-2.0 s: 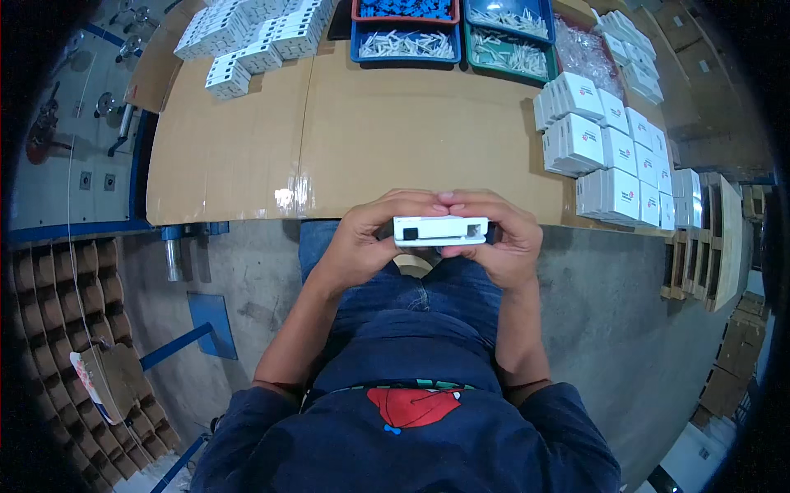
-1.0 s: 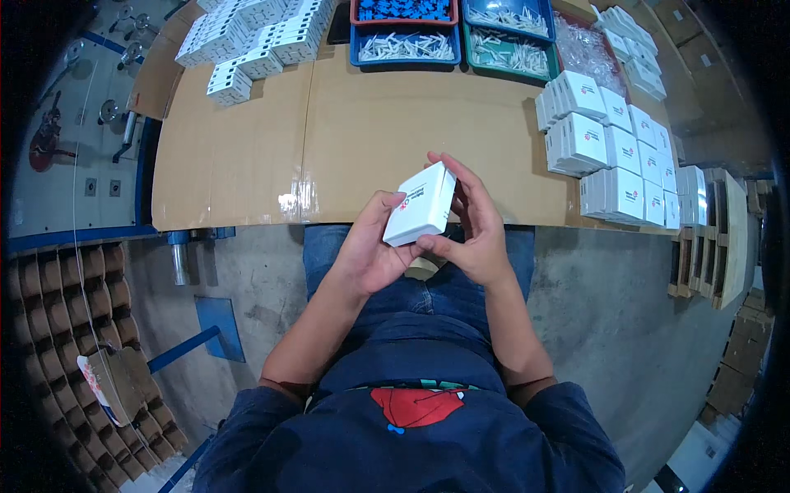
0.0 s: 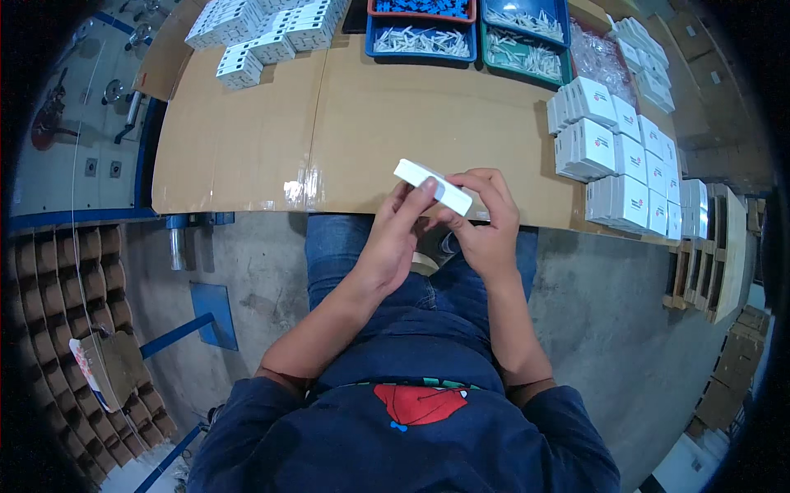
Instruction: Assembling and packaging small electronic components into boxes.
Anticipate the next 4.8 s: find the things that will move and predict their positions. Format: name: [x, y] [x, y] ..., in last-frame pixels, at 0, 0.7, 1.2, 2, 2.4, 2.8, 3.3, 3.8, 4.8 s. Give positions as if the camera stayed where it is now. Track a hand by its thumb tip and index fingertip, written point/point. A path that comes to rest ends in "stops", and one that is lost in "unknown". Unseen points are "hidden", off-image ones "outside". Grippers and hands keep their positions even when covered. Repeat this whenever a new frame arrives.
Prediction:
white square plastic box with logo cover: [433, 187] [453, 211] [450, 195] [469, 211] [467, 204] [463, 214] [459, 222] [464, 230] [471, 204]
left hand: [415, 178]/[434, 174] [476, 238]/[437, 149] [474, 253]/[426, 146] [474, 258]/[442, 148] [472, 254]/[456, 156] [455, 242]/[468, 191] [447, 243]/[467, 200] [458, 257]/[473, 207] [480, 251]/[463, 180]
right hand: [436, 208]/[454, 179] [472, 269]/[450, 186] [464, 234]/[459, 170] [507, 178]/[479, 146] [481, 197]/[481, 157] [473, 235]/[483, 185] [470, 245]/[478, 193] [478, 257]/[483, 212] [523, 193]/[483, 174]

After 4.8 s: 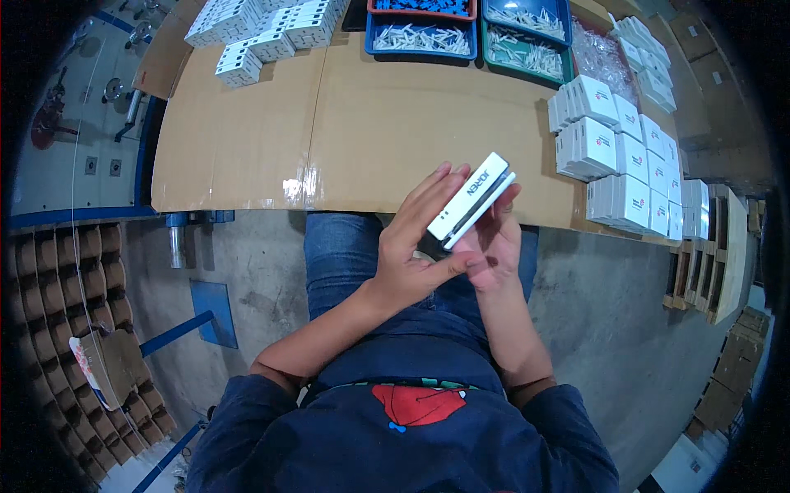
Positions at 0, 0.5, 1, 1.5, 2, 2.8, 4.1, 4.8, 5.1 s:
white square plastic box with logo cover: [469, 203] [453, 185] [479, 222] [474, 226] [443, 195] [449, 189] [452, 221] [410, 249] [396, 239]
left hand: [478, 252]/[461, 179] [447, 218]/[437, 173] [453, 243]/[470, 203] [449, 248]/[465, 212] [412, 183]/[435, 178] [406, 184]/[446, 184] [432, 234]/[437, 191] [317, 246]/[403, 222] [284, 225]/[380, 214]
right hand: [522, 193]/[482, 173] [493, 183]/[475, 152] [464, 239]/[482, 202] [481, 237]/[481, 209] [500, 194]/[493, 152] [428, 212]/[466, 161] [447, 251]/[445, 202] [404, 280]/[415, 227] [389, 261]/[400, 213]

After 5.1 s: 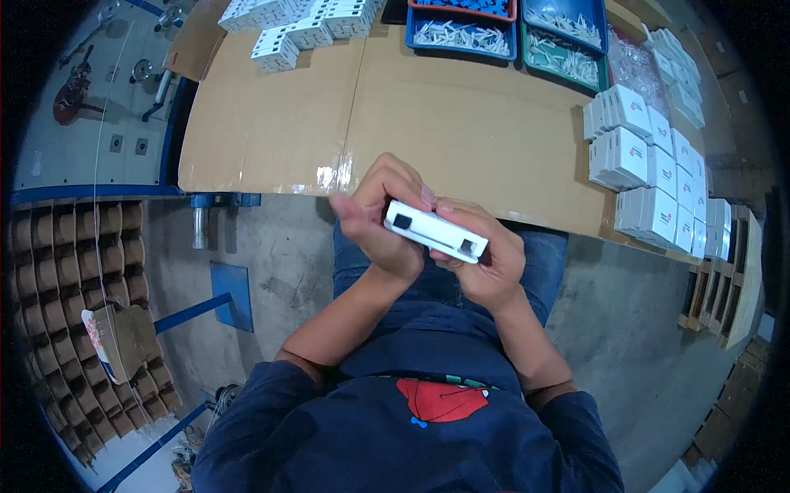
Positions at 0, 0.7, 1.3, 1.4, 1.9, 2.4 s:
white square plastic box with logo cover: [436, 232] [422, 213] [463, 179] [467, 177] [485, 170] [489, 169]
left hand: [326, 208]/[421, 206] [323, 166]/[400, 196] [414, 158]/[440, 155] [453, 186]/[461, 170] [441, 189]/[469, 164] [355, 132]/[355, 122]
right hand: [426, 254]/[441, 207] [414, 242]/[424, 203] [464, 207]/[472, 177] [475, 201]/[478, 172] [463, 190]/[488, 154] [497, 173]/[489, 167]

